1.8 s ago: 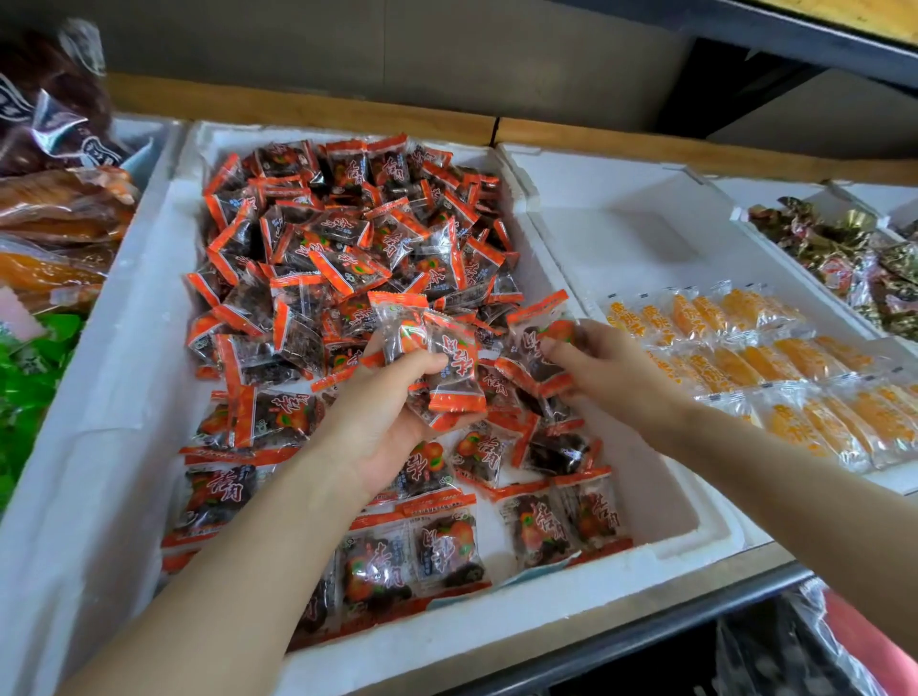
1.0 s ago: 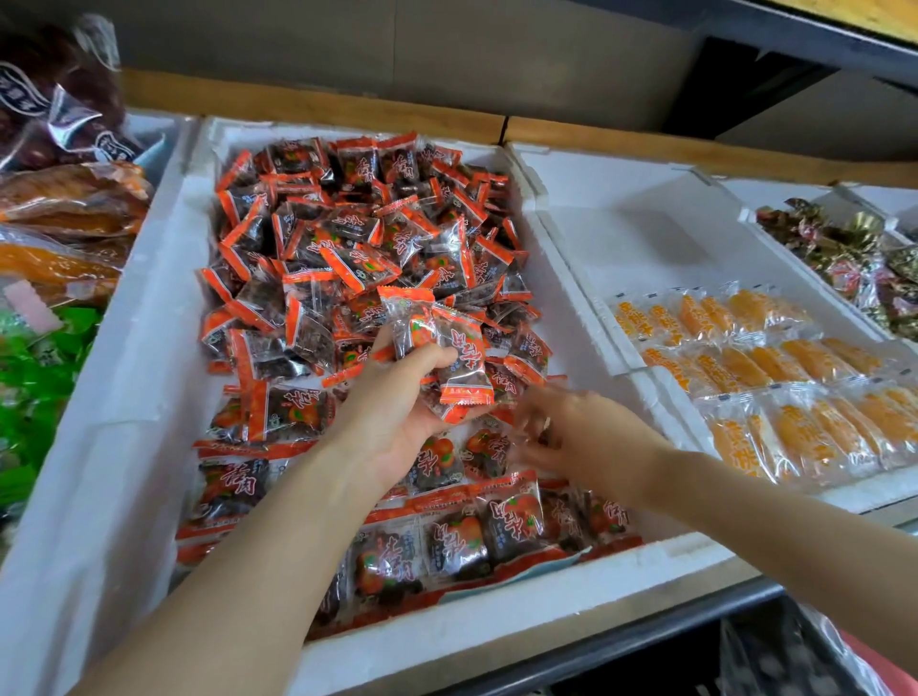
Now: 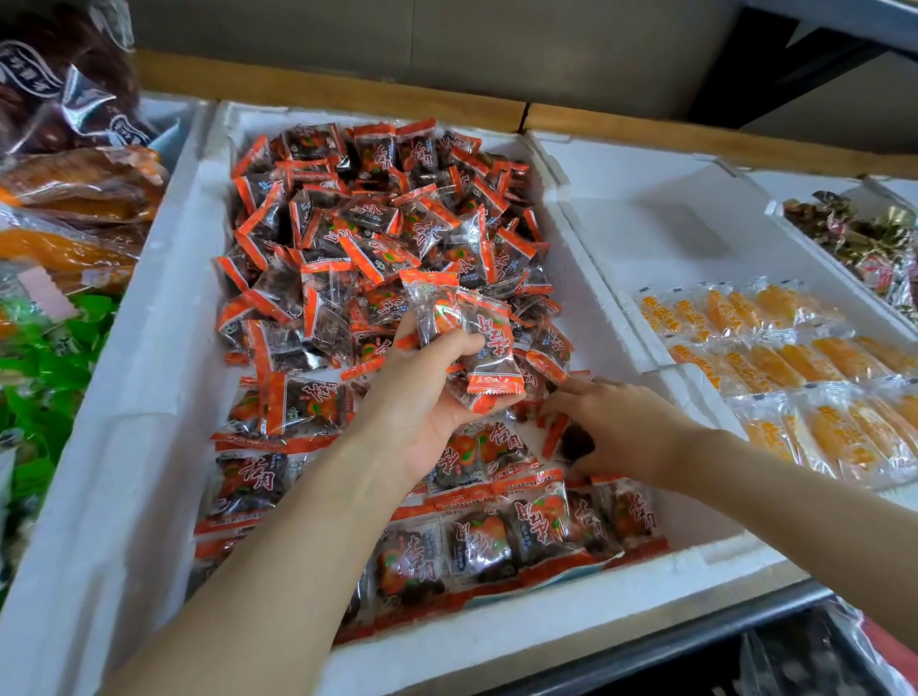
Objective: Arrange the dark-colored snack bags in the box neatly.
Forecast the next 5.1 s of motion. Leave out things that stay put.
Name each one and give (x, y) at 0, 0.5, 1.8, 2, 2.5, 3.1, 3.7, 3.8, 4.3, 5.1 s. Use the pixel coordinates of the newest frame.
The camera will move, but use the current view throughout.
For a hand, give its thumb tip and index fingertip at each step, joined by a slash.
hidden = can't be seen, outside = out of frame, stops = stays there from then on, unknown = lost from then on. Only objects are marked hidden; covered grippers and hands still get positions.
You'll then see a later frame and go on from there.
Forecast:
bunch of dark snack bags with orange edges: (469, 337) (471, 337) (466, 337) (465, 338) (462, 333) (463, 332) (460, 332) (453, 325) (407, 310) (391, 307)
dark snack bag with orange edges: (571, 438) (566, 375) (598, 440) stops
dark snack bag with orange edges: hidden hidden (556, 349) (551, 354) (556, 437) (544, 432) stops
left hand: (488, 343)/(480, 317) (488, 343)/(481, 312) (484, 341)/(478, 313) (483, 341)/(475, 311) (481, 338)/(474, 313) (482, 337)/(476, 310) (479, 337)/(470, 311) (468, 327)/(459, 303) (425, 309)/(416, 291) (407, 307)/(399, 291)
right hand: (560, 458)/(531, 401) (582, 361)/(547, 346) (550, 363)/(568, 320) (551, 339)/(559, 324) (574, 478)/(561, 445) (558, 460)/(543, 442) (561, 442)/(520, 380) (573, 410)/(533, 363) (594, 395)/(543, 344) (517, 366)/(485, 342)

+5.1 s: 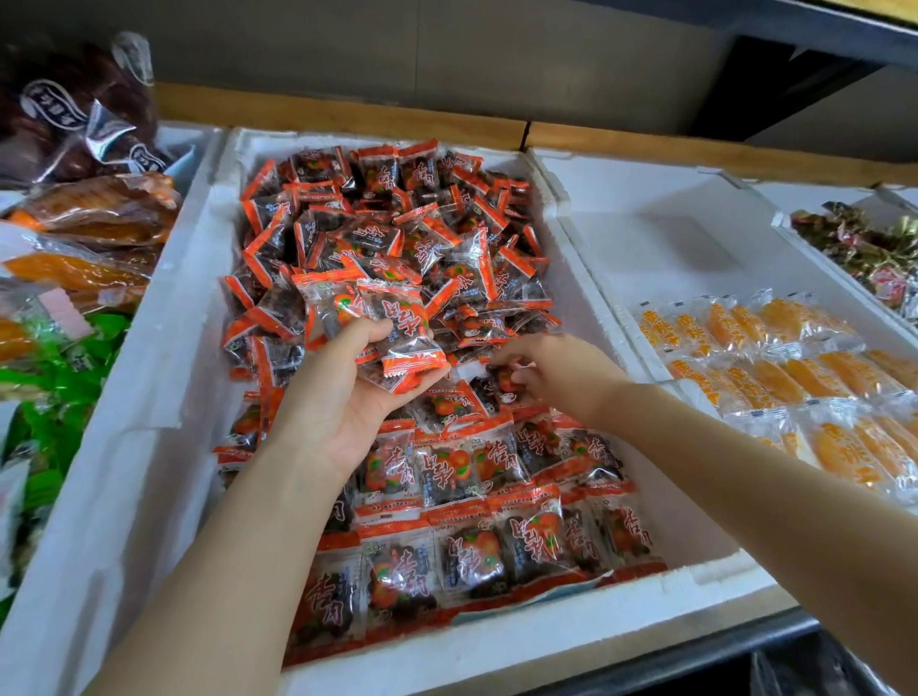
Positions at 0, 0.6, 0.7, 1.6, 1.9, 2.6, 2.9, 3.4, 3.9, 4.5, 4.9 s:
bunch of dark snack bags with orange edges: (384, 324) (394, 330) (395, 328) (394, 328) (396, 329) (401, 331) (402, 332) (433, 342) (443, 352) (476, 380) (385, 325)
dark snack bag with orange edges: (499, 382) (501, 377) (505, 376) (500, 381) (501, 383) (505, 354) (504, 367) (617, 488) (621, 525) stops
left hand: (400, 324)/(393, 309) (413, 331)/(407, 310) (415, 329)/(409, 308) (416, 329)/(406, 306) (420, 330)/(413, 306) (421, 330)/(414, 305) (423, 331)/(415, 308) (453, 351)/(449, 330) (459, 358)/(453, 333) (509, 391)/(489, 365) (421, 312)/(427, 299)
right hand: (514, 380)/(482, 356) (497, 394)/(477, 351) (512, 389)/(484, 355) (518, 395)/(519, 394) (500, 389)/(476, 360) (491, 348)/(509, 344) (505, 362)/(533, 346) (618, 458)/(603, 448) (573, 500)/(574, 452) (500, 387)/(506, 326) (517, 377)/(529, 371)

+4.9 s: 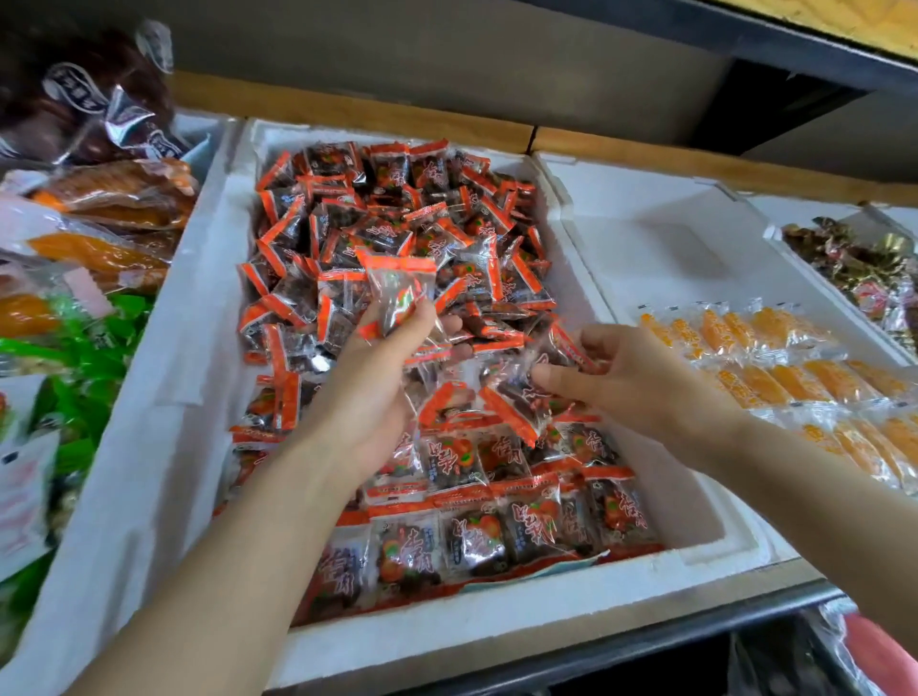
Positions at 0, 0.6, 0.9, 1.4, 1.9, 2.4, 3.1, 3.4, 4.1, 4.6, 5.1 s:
bunch of dark snack bags with orange edges: (402, 316) (15, 456) outside (80, 667) (112, 628) (343, 509) (338, 559) stops
dark snack bag with orange edges: (534, 380) (245, 547) (243, 569) stops
dark snack bag with orange edges: hidden hidden hidden (178, 582) (398, 429) (421, 533) (409, 553) stops
dark snack bag with orange edges: hidden hidden hidden hidden hidden hidden hidden (341, 303) (367, 340) (428, 392) (447, 440)
dark snack bag with orange edges: hidden hidden hidden hidden hidden hidden hidden (417, 327) (461, 359) (482, 424) (550, 465)
left hand: (436, 305)/(440, 293) (75, 406)/(145, 398) (77, 508)/(137, 476) (230, 655)/(54, 566) (178, 551)/(122, 491) (378, 484)/(361, 447) (376, 343)/(349, 291) (349, 330)/(322, 281) (376, 330)/(366, 316) (403, 332)/(449, 347) (489, 459)/(467, 444)
right hand: (524, 369)/(535, 365) (231, 529)/(249, 497) (223, 561)/(228, 539) (101, 619)/(93, 597) (367, 462)/(366, 444) (423, 539)/(403, 473) (430, 350)/(438, 310) (413, 347)/(431, 304) (475, 333)/(462, 337) (493, 399)/(452, 409) (538, 452)/(535, 447)

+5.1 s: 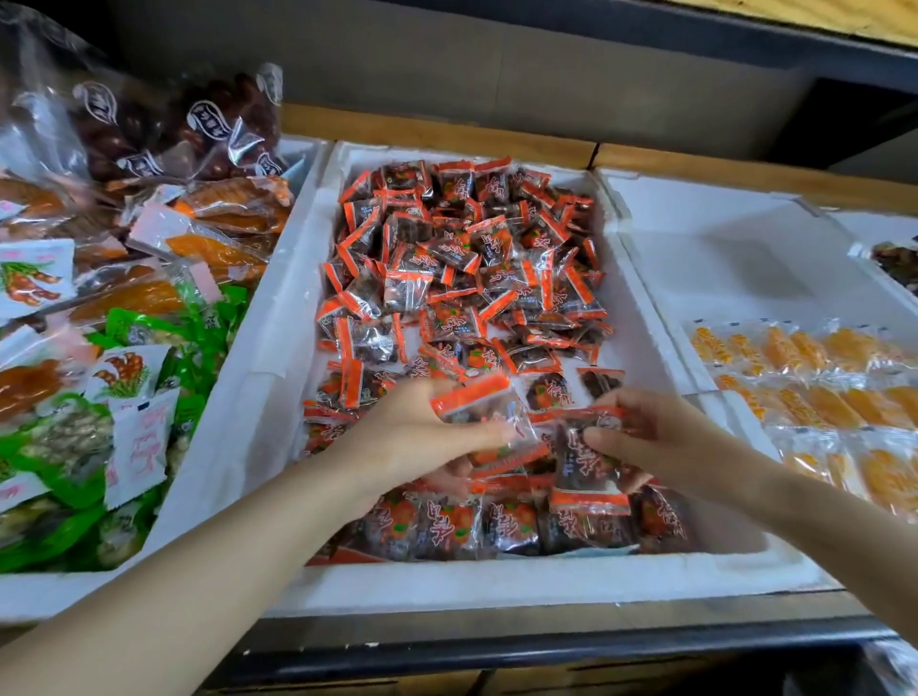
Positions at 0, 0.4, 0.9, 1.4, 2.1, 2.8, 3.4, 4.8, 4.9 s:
dark snack bag with orange edges: (491, 423) (511, 517) (516, 529) (512, 523) (512, 523) (512, 523) (512, 523) hidden hidden
dark snack bag with orange edges: (588, 459) (580, 510) (586, 521) (582, 515) (582, 515) (582, 515) (582, 515) hidden hidden
dark snack bag with orange edges: hidden hidden hidden (489, 354) (464, 326) (575, 374) (615, 427) (561, 508) (557, 509)
dark snack bag with orange edges: hidden hidden hidden (544, 324) (546, 323) (693, 428) (668, 502) (621, 510) (616, 512)
left hand: (527, 442)/(509, 430) (530, 492)/(493, 477) (549, 478)/(523, 440) (509, 364)/(499, 323) (469, 334)/(458, 295) (583, 373)/(579, 374) (595, 390)/(593, 399) (578, 502)/(588, 463) (573, 508)/(583, 469)
right hand: (576, 444)/(574, 441) (560, 482)/(566, 476) (558, 465)/(541, 421) (537, 344)/(539, 299) (530, 332)/(547, 330) (666, 431)/(648, 423) (659, 473)/(629, 444) (612, 472)/(595, 469) (609, 477)/(598, 474)

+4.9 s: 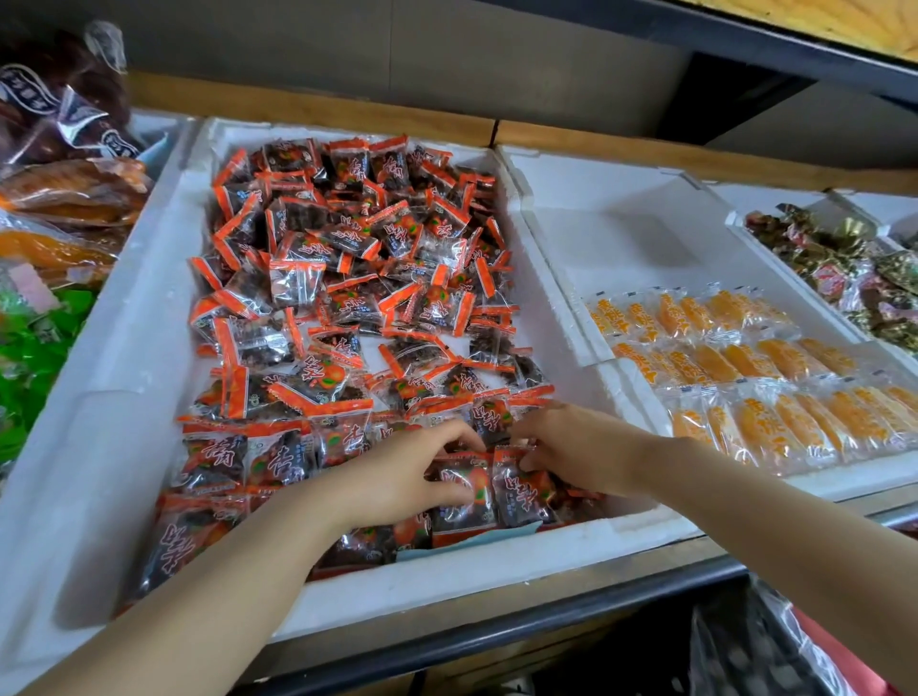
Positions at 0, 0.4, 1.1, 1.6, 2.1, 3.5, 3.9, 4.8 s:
dark snack bag with orange edges: hidden hidden (338, 357) (314, 342) (273, 309) hidden (227, 388) (339, 396)
dark snack bag with orange edges: hidden hidden (412, 317) (456, 293) (432, 257) hidden (517, 378) (406, 377)
left hand: (482, 492)/(492, 451) (492, 493)/(499, 434) (360, 387)/(342, 317) (331, 352)/(332, 322) (266, 199)/(318, 215) unknown
right hand: (519, 455)/(509, 453) (508, 447)/(495, 430) (429, 344)/(410, 316) (479, 285)/(474, 278) (489, 409)/(433, 361) unknown

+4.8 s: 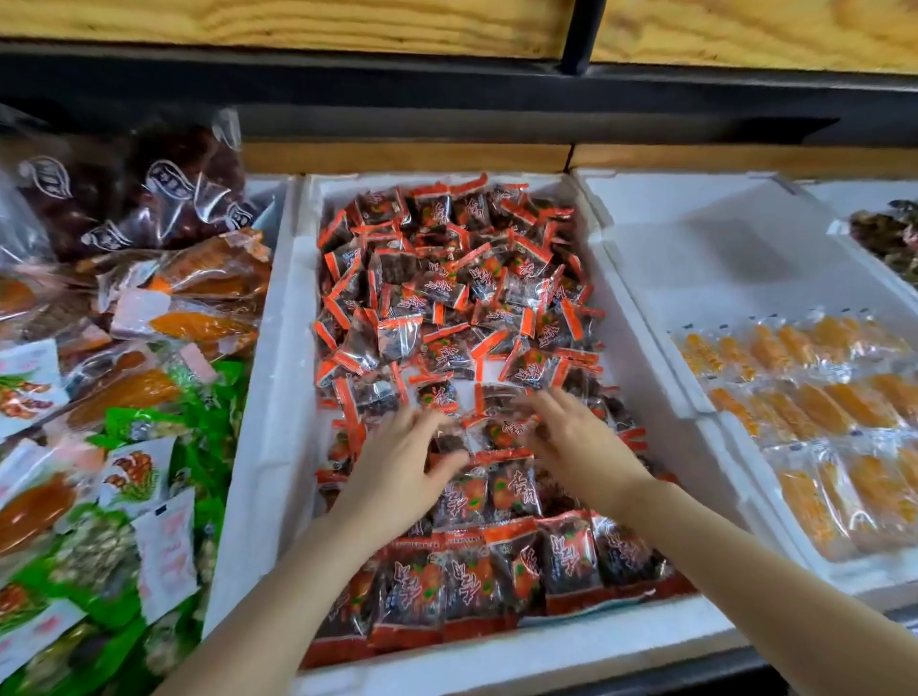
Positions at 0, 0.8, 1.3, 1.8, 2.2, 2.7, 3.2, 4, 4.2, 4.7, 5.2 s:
dark snack bag with orange edges: (445, 448) (449, 434) (449, 434) (449, 434) (390, 431) (402, 434) (398, 445) stops
dark snack bag with orange edges: (505, 431) (424, 423) (424, 423) (424, 423) (424, 423) (424, 423) (424, 423) (424, 423) (424, 423) (449, 426) (478, 430)
small bunch of dark snack bags with orange edges: hidden (446, 356) (452, 400) (365, 335) (353, 324) (337, 316) (352, 321) (364, 328) (366, 328) (377, 335) (384, 339)
left hand: (469, 445)/(457, 407) (447, 368)/(438, 351) (423, 369)/(446, 381) (360, 338)/(355, 318) (349, 340)/(341, 323) (336, 331)/(320, 311) (351, 336)/(335, 317) (366, 342)/(352, 320) (368, 339)/(351, 314) (376, 345)/(362, 321) (389, 346)/(368, 318)
right hand: (519, 430)/(508, 394) (502, 395)/(501, 369) (486, 394)/(477, 379) (434, 355)/(423, 334) (370, 456)/(375, 405) (390, 428)/(422, 423) (397, 412)/(404, 397) (437, 405)/(429, 400) (474, 410)/(454, 381) (490, 429)/(464, 389) (543, 409)/(530, 378)

